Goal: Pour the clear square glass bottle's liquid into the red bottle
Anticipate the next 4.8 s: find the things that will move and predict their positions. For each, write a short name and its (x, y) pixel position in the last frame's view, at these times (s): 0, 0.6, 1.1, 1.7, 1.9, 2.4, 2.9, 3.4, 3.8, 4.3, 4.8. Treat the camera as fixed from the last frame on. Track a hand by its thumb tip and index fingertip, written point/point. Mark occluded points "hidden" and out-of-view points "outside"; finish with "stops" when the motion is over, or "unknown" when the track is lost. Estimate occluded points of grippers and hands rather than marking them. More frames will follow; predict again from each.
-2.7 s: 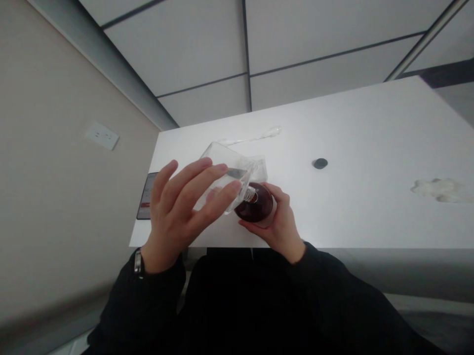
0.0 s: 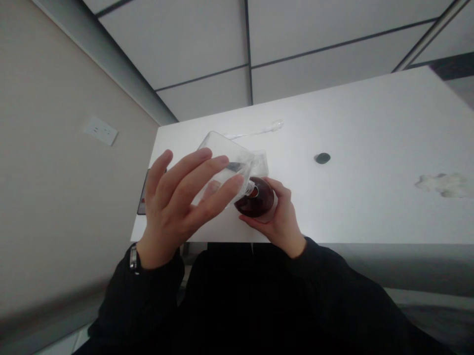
left hand: (209, 185)/(245, 182) (207, 184)/(245, 182) (207, 185)/(249, 184) (209, 182)/(241, 185) (208, 183)/(244, 189) (212, 184)/(254, 190) (214, 186)/(254, 194) (217, 185)/(257, 197) (221, 186)/(252, 198) (221, 187)/(247, 200) (223, 193)/(252, 193)

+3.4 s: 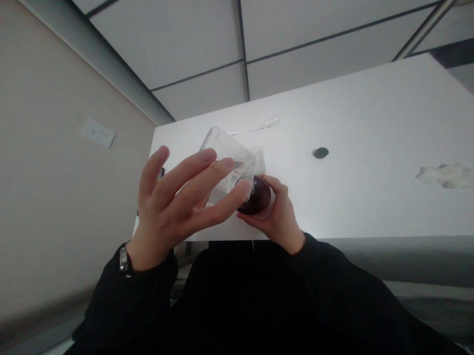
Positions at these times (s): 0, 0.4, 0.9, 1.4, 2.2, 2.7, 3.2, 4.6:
left hand: (211, 184)/(250, 195) (215, 184)/(246, 196) (216, 186)/(242, 198) (218, 192)/(246, 191) (224, 191)/(232, 171) (232, 195)/(255, 184) (241, 200)/(258, 191) (219, 189)/(235, 179)

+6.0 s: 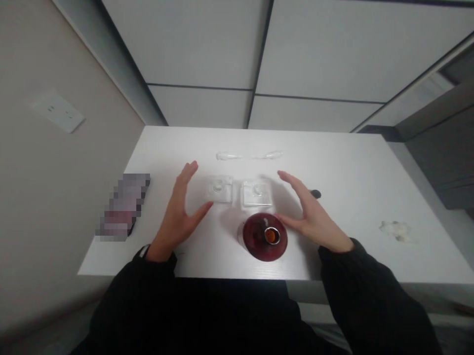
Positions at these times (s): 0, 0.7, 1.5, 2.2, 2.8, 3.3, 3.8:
clear square glass bottle: (256, 194) (288, 194) (314, 207) (308, 208) (302, 206) stops
left hand: (215, 206)/(201, 170) (261, 251)/(250, 213) (228, 229)/(219, 245) (229, 236)/(212, 263) stops
right hand: (273, 213)/(279, 173) (281, 210)/(297, 177) (298, 223)/(336, 184) (299, 230)/(335, 198) (296, 225)/(322, 207) (301, 229)/(318, 210) (298, 219)/(318, 209)

